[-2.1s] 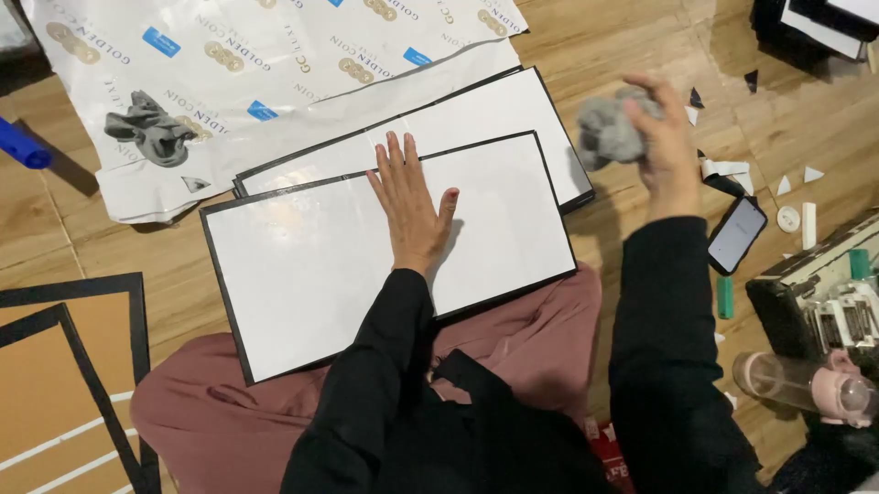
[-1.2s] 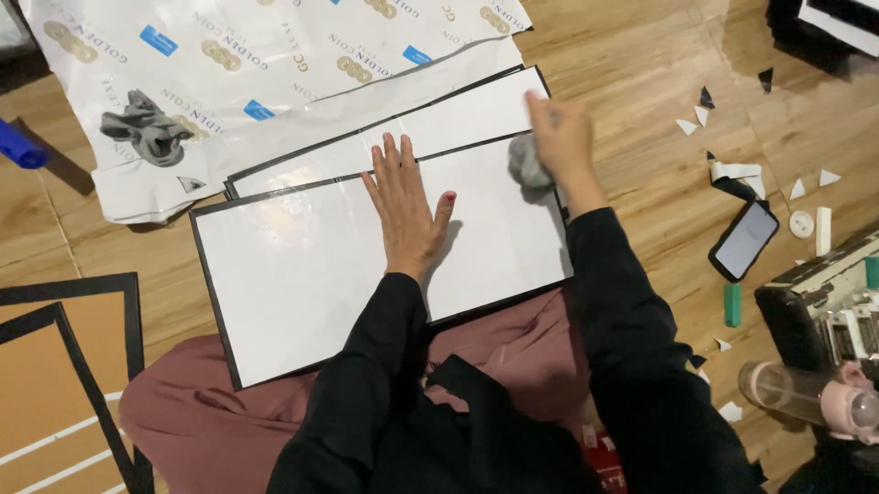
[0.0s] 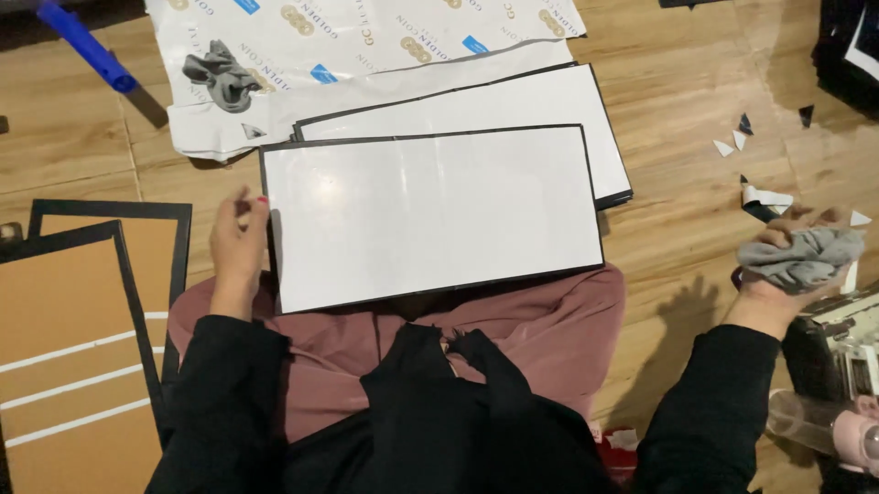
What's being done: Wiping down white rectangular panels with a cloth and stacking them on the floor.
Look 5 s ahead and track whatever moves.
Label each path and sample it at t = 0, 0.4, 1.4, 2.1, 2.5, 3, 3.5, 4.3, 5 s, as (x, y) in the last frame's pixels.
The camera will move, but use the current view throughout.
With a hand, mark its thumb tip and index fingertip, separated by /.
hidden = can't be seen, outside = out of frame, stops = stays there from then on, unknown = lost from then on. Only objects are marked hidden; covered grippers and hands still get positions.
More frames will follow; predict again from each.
gray wiping cloth: (799, 258) (613, 178) (355, 144) (328, 87) (322, 143) (408, 240) (317, 162) (351, 157) (580, 217)
white panel with black border: (433, 217) (445, 211) (440, 205) (441, 207) (445, 209) (443, 211) (453, 210) (455, 207) (433, 205)
left hand: (265, 207)/(248, 192) (292, 219)/(291, 207) (283, 211)/(286, 193) (283, 209)/(286, 190) (281, 209)/(287, 190) (277, 212)/(284, 193) (278, 219)/(293, 206) (297, 199)/(296, 199) (273, 196)/(287, 193)
right hand: (854, 238)/(840, 212) (687, 137)/(653, 145) (274, 136)/(299, 149) (326, 7)/(343, 67) (317, 76)/(334, 127) (332, 244)/(358, 257) (223, 153)/(252, 168) (374, 99)/(349, 124) (578, 217)/(581, 206)

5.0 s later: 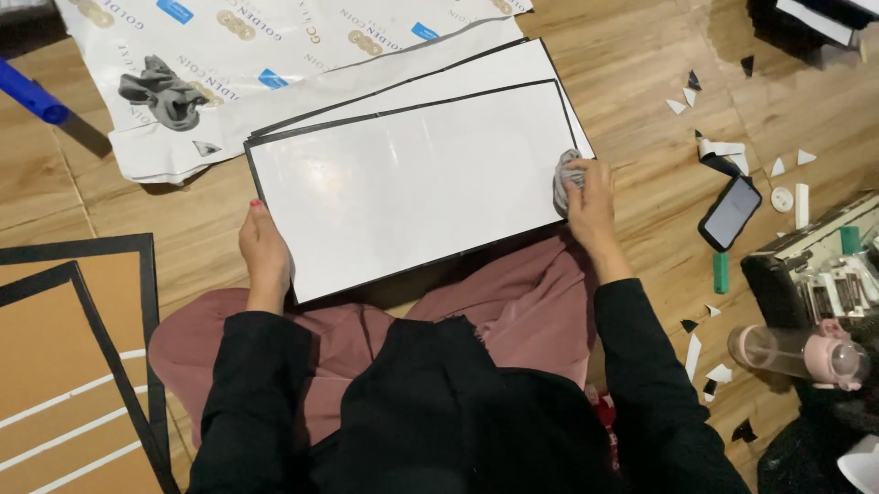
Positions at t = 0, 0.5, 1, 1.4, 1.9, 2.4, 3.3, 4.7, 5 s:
gray wiping cloth: (567, 181) (600, 250) (726, 306) (730, 308) (391, 313) (419, 202) (417, 204) (476, 198) (426, 80)
white panel with black border: (416, 189) (420, 196) (575, 258) (531, 271) (109, 310) (46, 396) stops
left hand: (253, 204)/(266, 199) (281, 246)/(255, 226) (437, 327)/(413, 294) (330, 334)/(319, 295) unknown
right hand: (565, 181)/(567, 170) (596, 215)/(605, 203) (742, 276)/(745, 264) (737, 267)/(738, 250) (366, 292)/(368, 254) (424, 209)/(421, 170) (429, 202)/(421, 188) (485, 201)/(480, 182) (444, 89)/(440, 73)

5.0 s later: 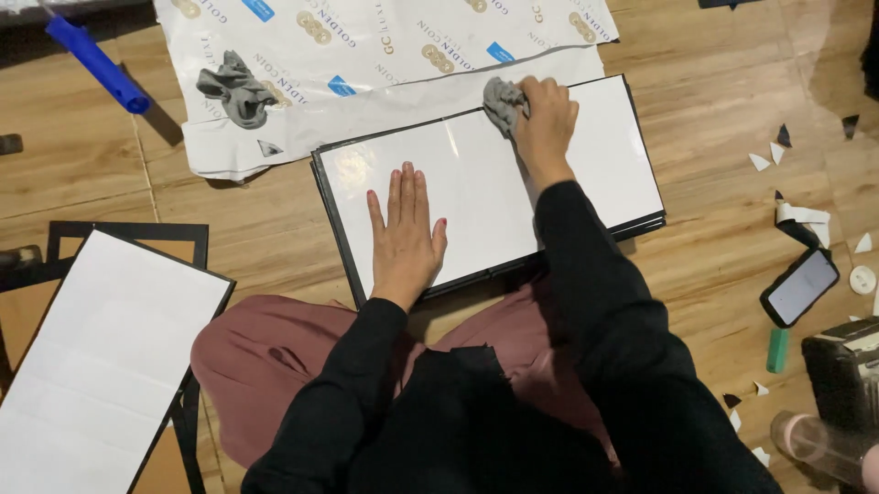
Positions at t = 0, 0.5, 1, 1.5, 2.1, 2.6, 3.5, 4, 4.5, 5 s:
gray wiping cloth: (503, 104) (540, 189) (524, 224) (344, 194) (318, 156) (612, 174) (642, 280) (421, 250) (463, 232) (436, 123)
white panel with black border: (486, 187) (486, 187) (486, 187) (486, 187) (486, 187) (486, 187) (461, 288) (149, 274) (73, 360) (73, 360)
left hand: (444, 217)/(419, 172) (442, 214)/(418, 168) (423, 209)/(392, 168) (324, 190)/(308, 156) (316, 191)/(306, 158) (315, 188)/(302, 157) (327, 324)/(311, 296) unknown
right hand: (519, 116)/(519, 100) (551, 192)/(550, 179) (519, 233)/(537, 218) (348, 215)/(347, 188) (331, 176)/(326, 148) (598, 176)/(628, 171) (629, 273)/(651, 266) (391, 269)/(418, 226) (449, 238)/(466, 214) (452, 146)/(444, 116)

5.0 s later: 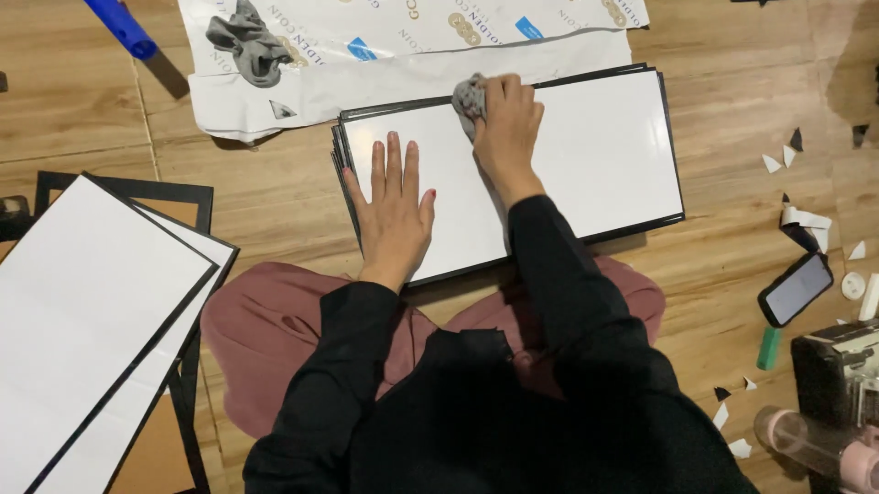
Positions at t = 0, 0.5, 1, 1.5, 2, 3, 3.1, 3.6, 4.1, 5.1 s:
gray wiping cloth: (470, 103) (494, 200) (505, 239) (494, 171) (508, 98) (574, 228) (573, 204) (574, 195) (553, 79) (534, 214)
left hand: (431, 195)/(410, 146) (434, 192)/(413, 149) (432, 192)/(412, 149) (433, 195)/(414, 151) (432, 196)/(413, 150) (432, 197)/(413, 150) (433, 196)/(413, 149) (434, 194)/(415, 147) (438, 198)/(417, 144) (356, 182)/(351, 144)
right hand: (484, 128)/(480, 96) (504, 219)/(499, 189) (511, 256)/(506, 225) (506, 193)/(504, 165) (525, 117)/(520, 93) (576, 244)/(575, 216) (579, 219)/(577, 190) (577, 212)/(576, 184) (564, 95)/(570, 64) (536, 238)/(539, 207)

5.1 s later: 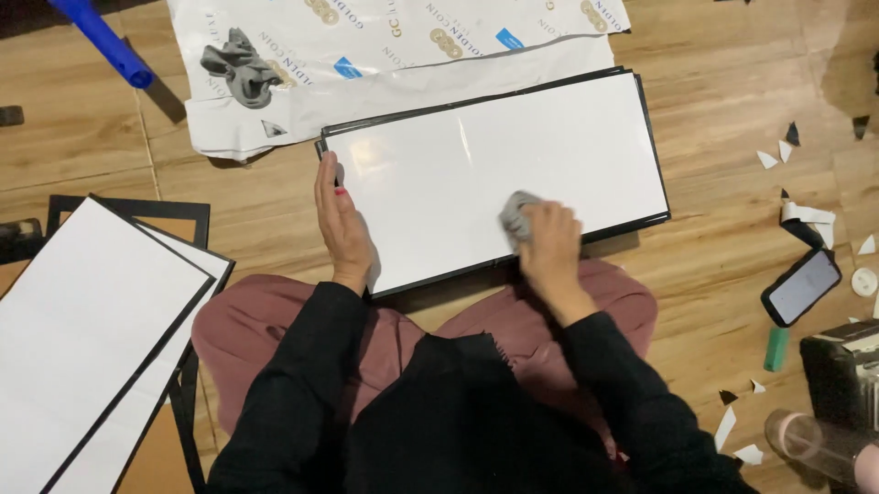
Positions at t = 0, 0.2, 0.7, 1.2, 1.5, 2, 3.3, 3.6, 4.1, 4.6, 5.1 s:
gray wiping cloth: (518, 217) (413, 190) (424, 240) (421, 248) (410, 159) (389, 257) (383, 261) (591, 197) (647, 222) (652, 224) (635, 256)
left hand: (337, 191)/(333, 155) (327, 200)/(328, 157) (323, 198)/(326, 155) (309, 204)/(317, 156) (307, 207)/(317, 158) (270, 202)/(307, 146) (343, 195)/(340, 147) (475, 234)/(452, 179) (513, 254)/(510, 231) (520, 235)/(512, 249) (499, 242)/(494, 254)
right hand: (522, 241)/(522, 210) (427, 213)/(417, 185) (432, 249)/(422, 230) (429, 260)/(420, 237) (423, 180)/(415, 160) (394, 267)/(385, 243) (389, 284)/(384, 254) (575, 220)/(602, 199) (641, 216)/(661, 218) (648, 215)/(668, 218) (671, 250)/(642, 237)

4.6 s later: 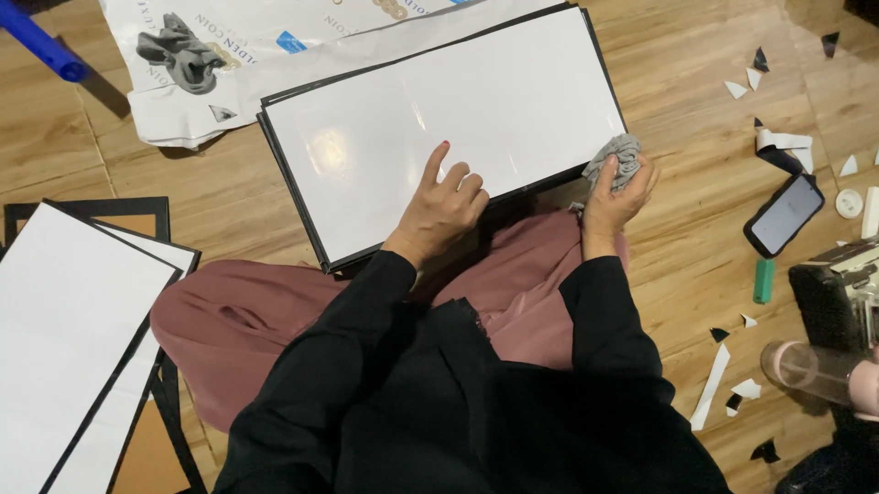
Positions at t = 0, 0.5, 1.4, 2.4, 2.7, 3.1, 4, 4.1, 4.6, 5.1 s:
gray wiping cloth: (615, 162) (598, 195) hidden hidden hidden (460, 236) (275, 99) (282, 88) (280, 59) (255, 39)
white panel with black border: (445, 132) (445, 132) (453, 124) (420, 135) stops
gray paint tray: hidden hidden hidden outside outside outside (107, 39) (99, 38) (117, 45) (23, 14)
paint roller with blue handle: (38, 41) (38, 41) (38, 41) (38, 41) (38, 41) (38, 41) (65, 171) (71, 174) (23, 169) (12, 166)
left hand: (475, 184)/(469, 199) (456, 194)/(453, 207) (456, 197)/(446, 192) outside/(47, 4) outside (91, 81)/(90, 78) (120, 211)/(55, 191) (113, 214)/(88, 204) (102, 209)/(50, 193) (99, 209)/(17, 199)
right hand: (610, 154)/(631, 154) (631, 183)/(604, 175) (460, 249)/(461, 217) (522, 262)/(516, 267) (516, 268)/(513, 277) (481, 213)/(465, 209) (232, 70)/(221, 66) (244, 50)/(232, 43) (233, 8)/outside (214, 5)/(197, 14)

